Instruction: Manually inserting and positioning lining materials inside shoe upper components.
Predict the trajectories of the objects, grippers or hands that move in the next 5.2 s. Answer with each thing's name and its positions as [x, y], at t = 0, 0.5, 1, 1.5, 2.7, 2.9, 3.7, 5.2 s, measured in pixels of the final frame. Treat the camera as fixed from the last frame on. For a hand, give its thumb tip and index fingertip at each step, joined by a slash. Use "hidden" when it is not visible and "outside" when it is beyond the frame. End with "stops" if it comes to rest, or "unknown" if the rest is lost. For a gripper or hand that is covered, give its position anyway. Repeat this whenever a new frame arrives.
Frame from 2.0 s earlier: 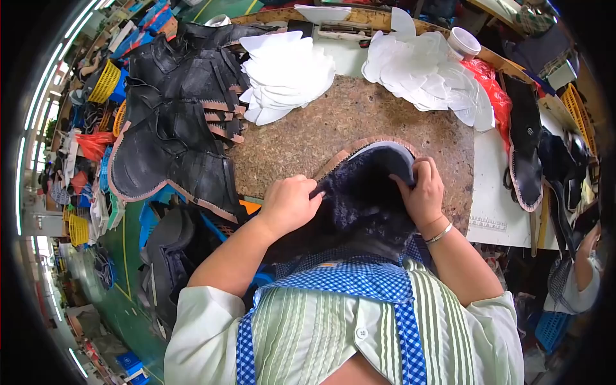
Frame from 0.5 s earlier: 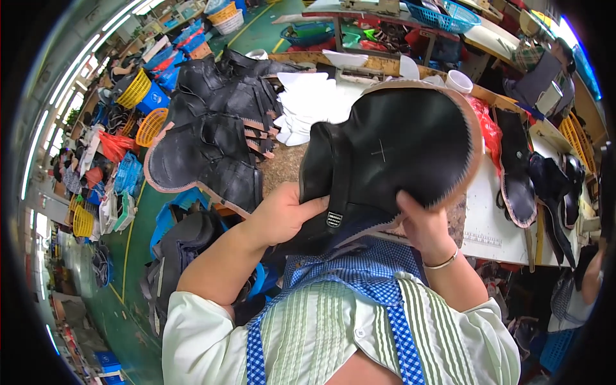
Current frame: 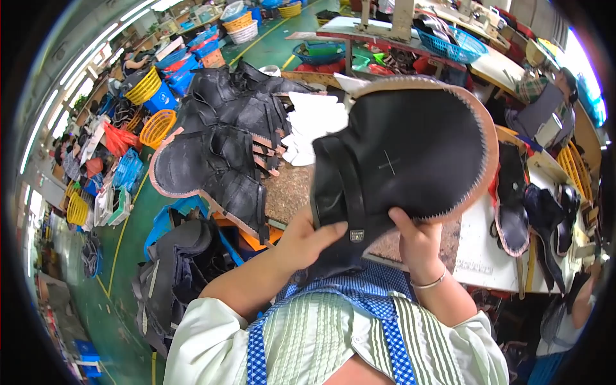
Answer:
black leather boot upper with fur lining: [395, 164] [366, 221] [355, 249] [360, 243] [353, 262] [420, 167] [511, 203] [506, 191]
black leather boot upper: [212, 166] [212, 166] [212, 166] [212, 166] [212, 166] [212, 166] [203, 164] [350, 198]
left hand: [343, 221]/[355, 209] [312, 218]/[303, 206] [332, 229]/[347, 216] [317, 231]/[342, 214] [337, 182]/[308, 179] [262, 123]/[248, 112] [229, 181]/[233, 164] [309, 113]/[305, 108]
right hand: [390, 214]/[402, 187] [467, 193]/[456, 127] [367, 193]/[382, 173] [377, 174]/[382, 168] [350, 218]/[376, 202] [478, 153]/[490, 144] [537, 216]/[543, 214] [393, 173]/[398, 157]

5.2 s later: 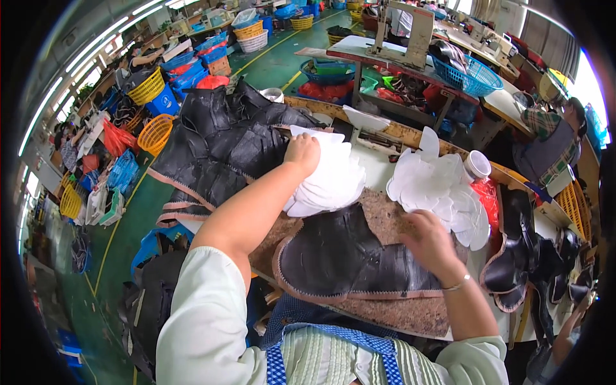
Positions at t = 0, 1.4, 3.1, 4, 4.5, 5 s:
black leather boot upper: [351, 260] [366, 255] [358, 270] [358, 270] [331, 255] [335, 258]
white toe stiffener piece: [322, 154] [300, 262] [281, 255] stops
white half-moon heel stiffener: hidden hidden [418, 209] [397, 273] [386, 285] [399, 279]
left hand: [314, 151]/[310, 143] [289, 252]/[279, 240] [390, 228]/[400, 203] [385, 278]/[384, 278] [366, 285]/[364, 271] [385, 286]/[391, 273]
right hand: [401, 237]/[408, 219] [313, 278]/[319, 266] [409, 195]/[415, 196] [422, 278]/[423, 269] [405, 285]/[410, 277] [407, 275]/[410, 274]

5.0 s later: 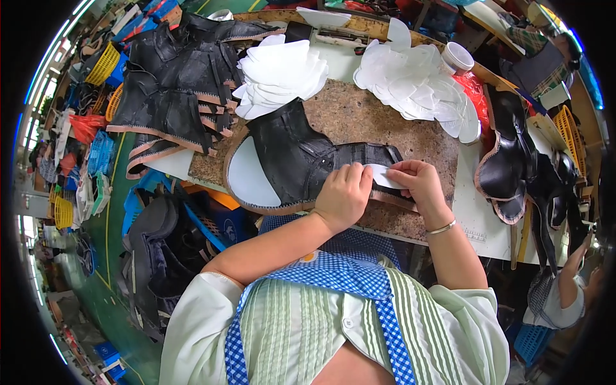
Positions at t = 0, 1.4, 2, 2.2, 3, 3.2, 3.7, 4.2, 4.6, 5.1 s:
black leather boot upper: [306, 162] [301, 157] [303, 151] [291, 146] [304, 156] [299, 152] [313, 150] [292, 125] [355, 211] [353, 214]
white half-moon heel stiffener: [379, 176] [353, 193] [364, 195] [364, 195] [344, 198] [345, 195] [370, 195] hidden hidden hidden
left hand: [363, 184]/[367, 168] [337, 201]/[337, 178] [332, 187]/[332, 183] [326, 165]/[327, 163] [330, 223]/[327, 185] [324, 214]/[327, 187] [334, 204]/[333, 194] [214, 155]/[179, 143] [328, 185]/[323, 163] [330, 190]/[328, 177]
right hand: [388, 170]/[392, 171] [374, 212]/[370, 202] [391, 169]/[387, 159] [398, 177]/[387, 166] [344, 184]/[344, 176] [344, 187]/[345, 177] [423, 151]/[421, 140] [381, 134]/[391, 106] [360, 169]/[375, 120] [380, 174]/[383, 150]

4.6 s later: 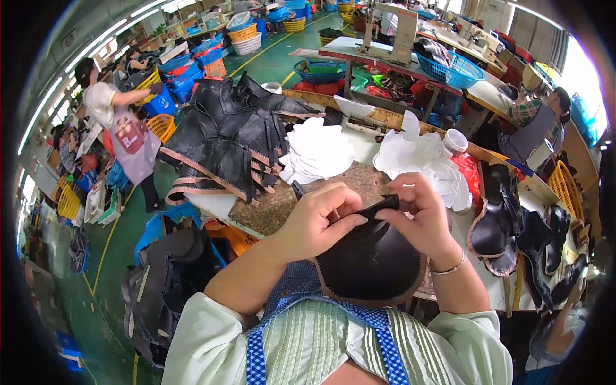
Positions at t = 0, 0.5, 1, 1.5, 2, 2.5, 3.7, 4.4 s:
black leather boot upper: [371, 255] [367, 256] [347, 273] [369, 247] [386, 262] [386, 281] [365, 275] [365, 277]
dark fur boot lining: hidden hidden [147, 270] [172, 256] [61, 218] [328, 192] [379, 205] [377, 216]
left hand: [359, 225]/[358, 211] [361, 227]/[361, 217] [350, 243]/[338, 235] [184, 257]/[171, 248] [92, 236]/[84, 235] [333, 189]/[327, 187] [361, 219]/[362, 225] [358, 243]/[351, 229]
right hand: [379, 217]/[391, 187] [392, 220]/[394, 204] [379, 210]/[375, 206] [408, 193]/[404, 191] [405, 205]/[406, 204] [408, 247]/[411, 239] [406, 212]/[417, 207] [412, 217]/[426, 189]

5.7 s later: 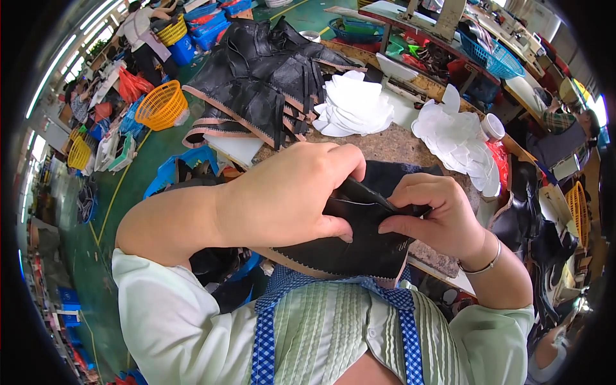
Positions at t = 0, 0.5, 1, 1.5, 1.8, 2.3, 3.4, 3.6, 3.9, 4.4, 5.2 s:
black leather boot upper: [351, 241] [368, 215] [387, 218] [420, 161] [376, 218] [377, 238] [374, 237] [363, 238] [362, 237] [316, 227] [459, 205]
dark fur boot lining: [385, 183] [381, 148] [393, 147] [398, 147] [386, 198] [376, 214] [375, 220] [365, 218] [364, 217] [352, 213] [459, 135]
left hand: [343, 229]/[352, 185] [347, 196]/[342, 141] [378, 188]/[342, 147] [321, 145]/[331, 125] [310, 168]/[320, 162] [363, 216]/[374, 170] [366, 213]/[350, 190] [355, 207]/[340, 193] [351, 203]/[349, 192] [357, 251]/[367, 243] [342, 223]/[392, 142]
right hand: [386, 230]/[392, 212] [409, 195]/[420, 191] [416, 187]/[431, 180] [475, 193]/[478, 168] [385, 247]/[392, 231] [418, 234]/[445, 218] [415, 236]/[428, 231] [409, 231]/[426, 226] [408, 225]/[415, 203] [397, 199]/[409, 177] [470, 189]/[464, 174]

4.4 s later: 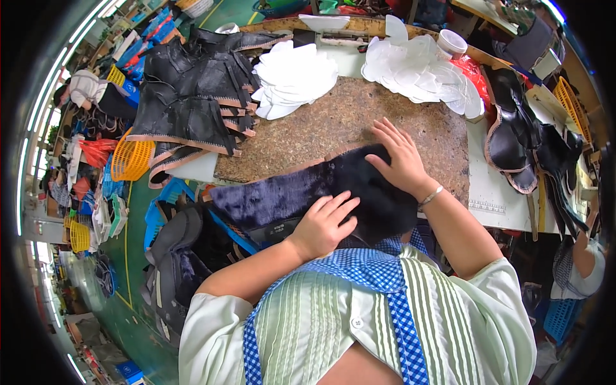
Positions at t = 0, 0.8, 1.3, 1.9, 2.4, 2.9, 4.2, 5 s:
black leather boot upper: [284, 229] [405, 192] [422, 221] [431, 172] [540, 75] [524, 105] [518, 97] [518, 97]
dark fur boot lining: [327, 191] [396, 61] [422, 57] [422, 78] hidden hidden hidden hidden
black leather boot upper: [183, 117] [183, 117] [183, 117] [183, 117] [183, 117] [182, 120] [344, 155] [332, 148]
white toe stiffener piece: hidden hidden hidden hidden hidden hidden [291, 68] [293, 22]
left hand: [347, 229]/[355, 218] [289, 228]/[298, 112] [323, 174]/[299, 136] [281, 122]/[303, 95] [248, 119]/[241, 115] [187, 147]/[183, 118] [299, 104]/[298, 101] [262, 63]/[263, 52]
right hand: [372, 157]/[377, 128] [442, 126]/[428, 108] [480, 108]/[477, 75] [433, 161]/[434, 118] [544, 152]/[559, 142] [529, 152]/[530, 164] [435, 152]/[441, 130] [395, 90]/[375, 93]

